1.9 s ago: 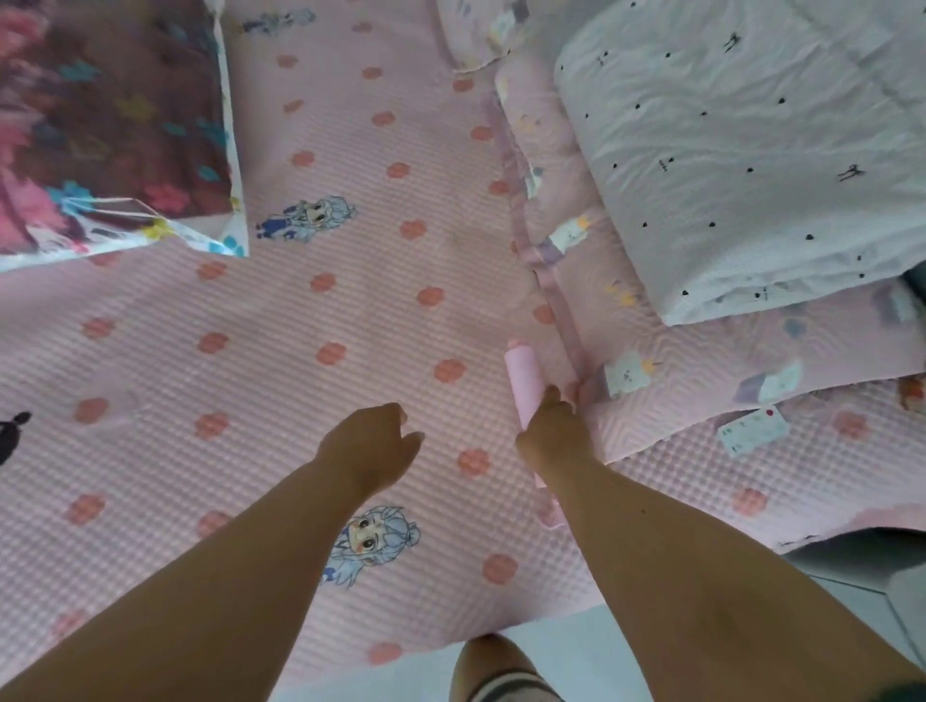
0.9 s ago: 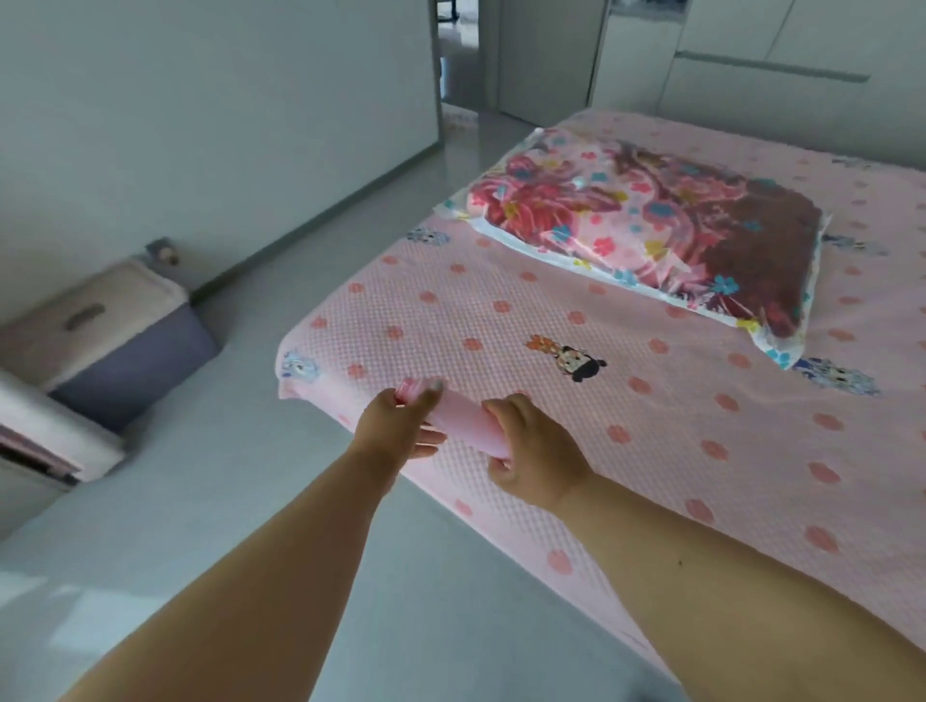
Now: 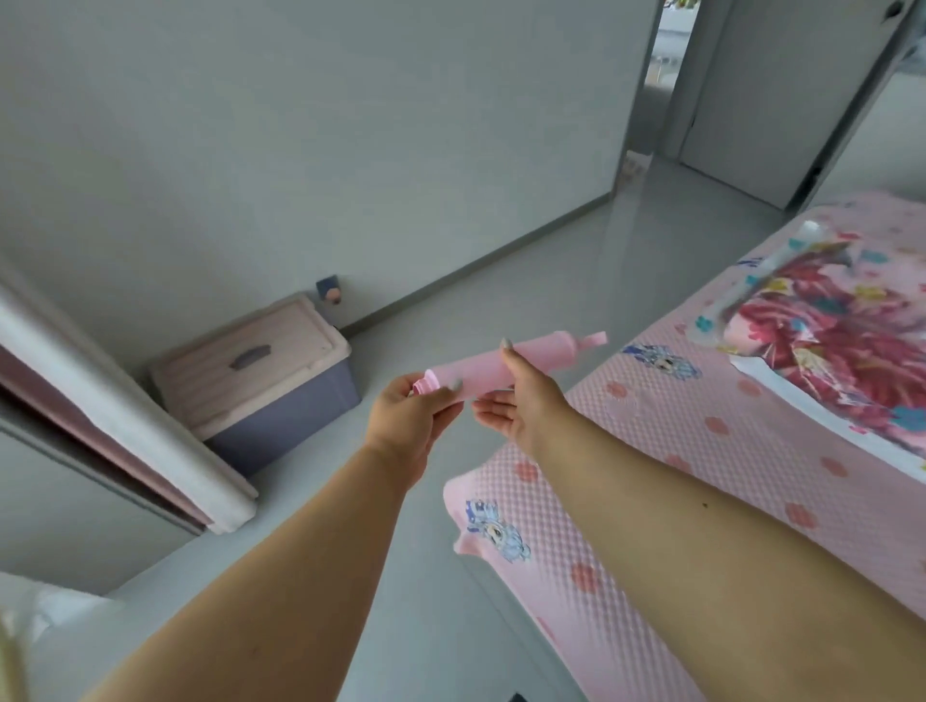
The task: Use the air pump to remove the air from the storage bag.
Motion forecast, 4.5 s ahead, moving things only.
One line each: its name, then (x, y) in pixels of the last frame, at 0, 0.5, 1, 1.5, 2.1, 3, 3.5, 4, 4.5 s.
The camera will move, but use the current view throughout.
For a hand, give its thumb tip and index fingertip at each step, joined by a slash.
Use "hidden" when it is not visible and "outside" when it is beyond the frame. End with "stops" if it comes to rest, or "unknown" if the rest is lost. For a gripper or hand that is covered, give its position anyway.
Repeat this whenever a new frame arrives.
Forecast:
pink hand air pump: (501, 368) (442, 258) (547, 205) (698, 182) (891, 218) outside outside outside outside
left hand: (456, 392)/(443, 382) (377, 246)/(382, 268) (495, 198)/(490, 203) (652, 167)/(642, 169) (830, 183)/(819, 188) outside outside outside outside
right hand: (498, 343)/(489, 380) (434, 242)/(438, 258) (539, 199)/(543, 210) (694, 176)/(697, 192) (896, 197)/(890, 229) outside outside outside outside

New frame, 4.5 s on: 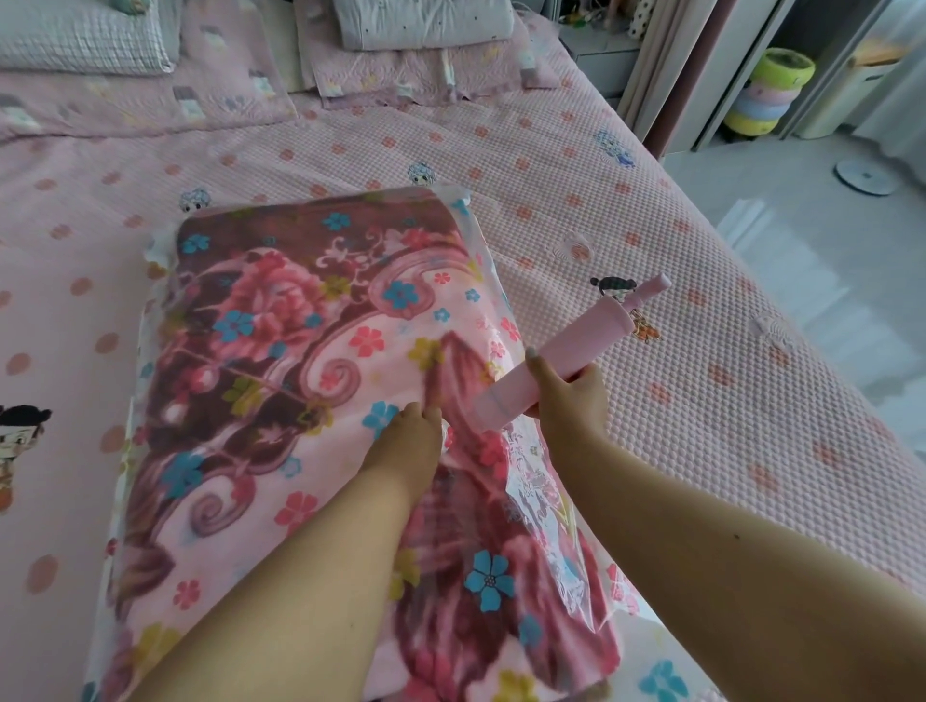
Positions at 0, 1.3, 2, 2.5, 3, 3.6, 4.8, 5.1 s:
pink hand air pump: (557, 360) (534, 367) (507, 391) (485, 397) (344, 420) (365, 434) (428, 422) (416, 407)
small white valve cap: (444, 437) (435, 437) (440, 430) (431, 431) (607, 474) stops
left hand: (412, 445)/(429, 418) (424, 446)/(432, 410) (435, 433)/(426, 423) (408, 400)/(416, 444) (350, 389)/(356, 398) (371, 402)/(380, 415) (434, 396)/(445, 408) (409, 373)/(428, 390)
right hand: (528, 350)/(552, 361) (505, 360)/(530, 367) (489, 383)/(505, 396) (459, 397)/(481, 403) (415, 426)/(423, 402) (493, 413)/(487, 403) (645, 471)/(633, 466) (556, 386)/(557, 391)

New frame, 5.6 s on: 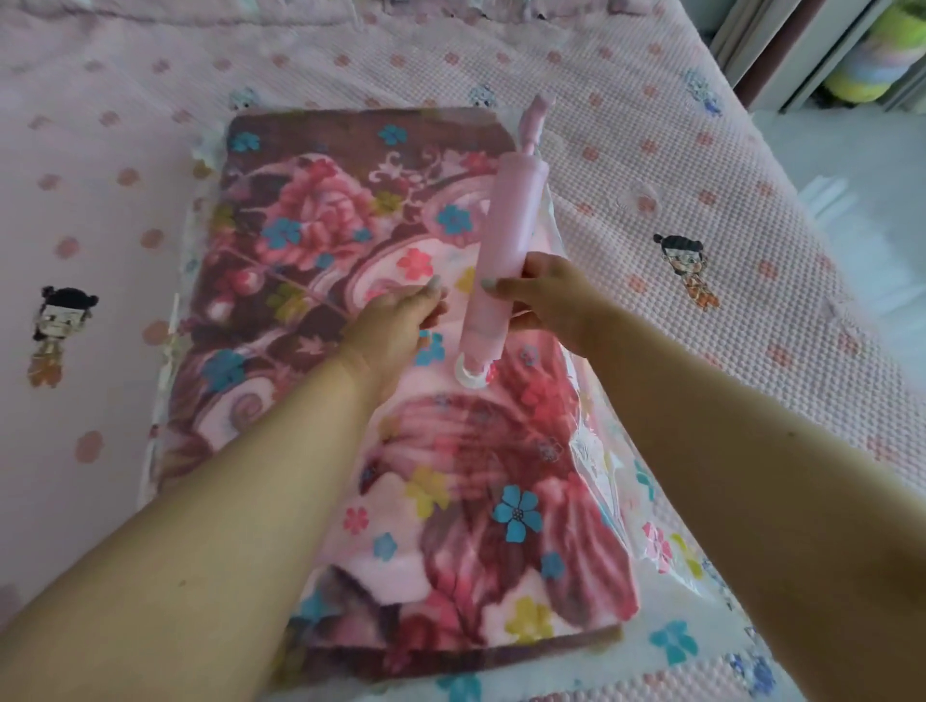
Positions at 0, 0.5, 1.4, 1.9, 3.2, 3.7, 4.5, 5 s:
pink hand air pump: (502, 253) (507, 263) (495, 278) (483, 284) (473, 287) (454, 302) (461, 369) (480, 395)
left hand: (439, 279)/(453, 293) (424, 373)/(433, 360) (456, 376)/(457, 337) (481, 376)/(463, 338) (479, 364)/(465, 345) (467, 371)/(455, 347) (462, 350)/(485, 351) (476, 367)/(508, 390)
right hand: (482, 289)/(486, 279) (469, 315)/(492, 295) (437, 362)/(473, 321) (450, 364)/(474, 314) (443, 339)/(479, 296) (428, 332)/(465, 304) (496, 350)/(489, 329) (454, 429)/(468, 482)

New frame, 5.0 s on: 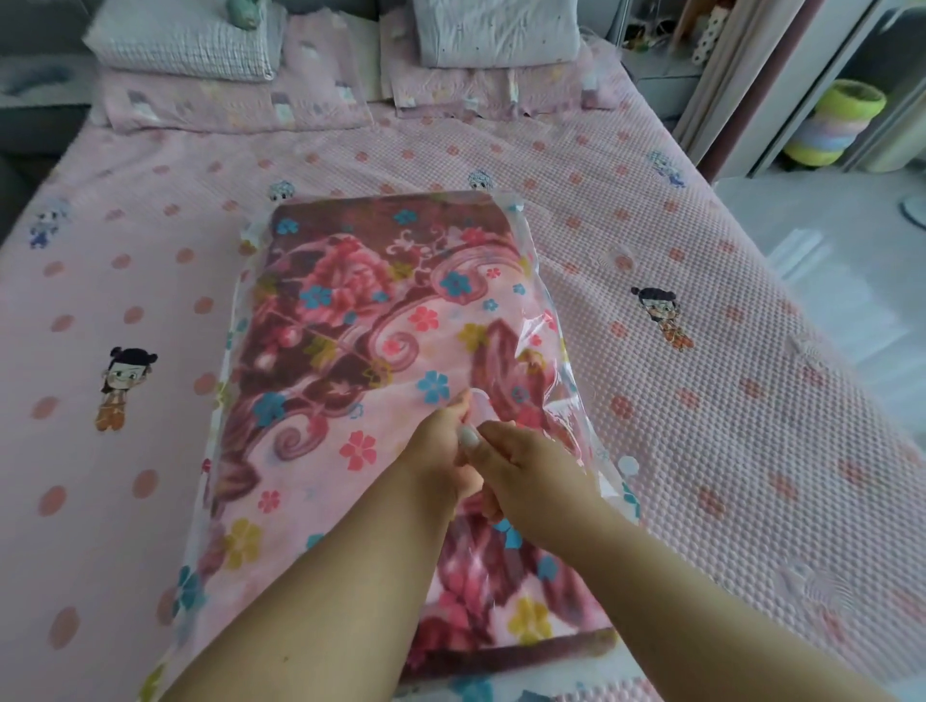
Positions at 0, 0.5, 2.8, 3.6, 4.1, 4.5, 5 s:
pink hand air pump: (479, 412) (494, 435) (506, 456) (524, 445) (534, 450) (533, 446) (524, 451)
left hand: (476, 395)/(503, 413) (488, 411)/(519, 458) (490, 425)/(502, 440) (500, 401)/(532, 414) (494, 394)/(513, 410) (494, 400)/(534, 431) (491, 405)/(525, 442)
right hand: (459, 430)/(470, 473) (485, 462)/(504, 512) (527, 448)/(546, 541) (575, 412)/(602, 527) (609, 421)/(649, 546) (603, 398)/(624, 521) (594, 408)/(618, 539)

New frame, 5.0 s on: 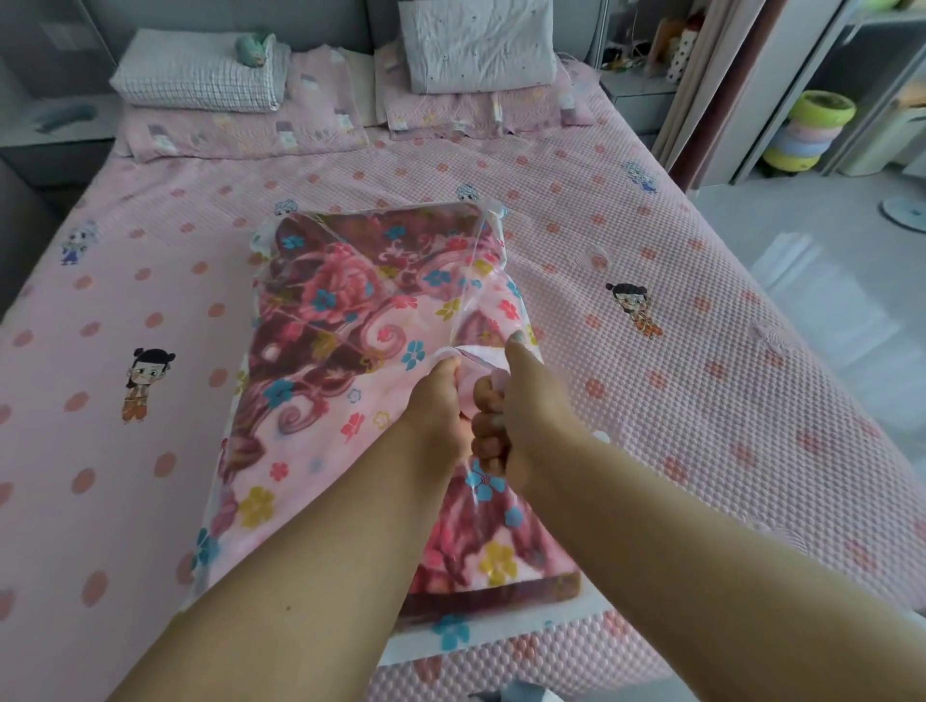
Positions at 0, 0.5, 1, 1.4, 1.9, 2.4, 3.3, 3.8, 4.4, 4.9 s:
pink hand air pump: (472, 385) (478, 393) (473, 388) (472, 388) (479, 398) (476, 382) (480, 394) (484, 396) (489, 416) (491, 416)
left hand: (456, 363)/(482, 389) (455, 360)/(472, 380) (460, 360)/(484, 386) (453, 367)/(492, 385) (450, 358)/(472, 371) (453, 359)/(493, 380) (463, 358)/(488, 379) (457, 363)/(482, 377) (468, 376)/(499, 409) (468, 373)/(484, 389)
right hand: (509, 334)/(523, 421) (530, 354)/(541, 449) (508, 334)/(514, 421) (512, 341)/(519, 435) (537, 350)/(547, 451) (531, 331)/(532, 425) (535, 346)/(541, 443) (549, 354)/(552, 445) (561, 393)/(580, 481) (568, 423)/(613, 503)

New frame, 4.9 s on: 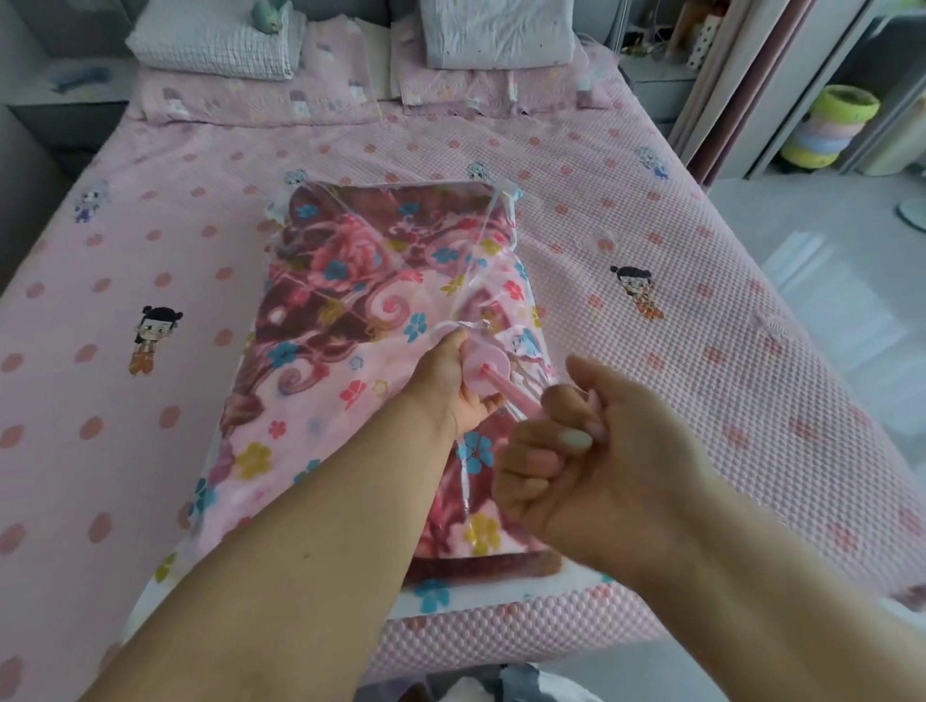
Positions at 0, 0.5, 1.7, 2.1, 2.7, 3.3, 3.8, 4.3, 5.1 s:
left hand: (466, 331)/(481, 350) (486, 337)/(508, 377) (473, 327)/(500, 367) (469, 329)/(503, 360) (463, 327)/(507, 377) (461, 325)/(485, 353) (461, 332)/(498, 368) (458, 341)/(488, 378) (464, 333)/(495, 356)
right hand: (556, 363)/(591, 430) (531, 338)/(554, 386) (535, 331)/(564, 396) (534, 335)/(567, 399) (515, 332)/(538, 377) (562, 349)/(604, 407) (536, 357)/(558, 405) (538, 363)/(560, 412) (537, 363)/(571, 421)

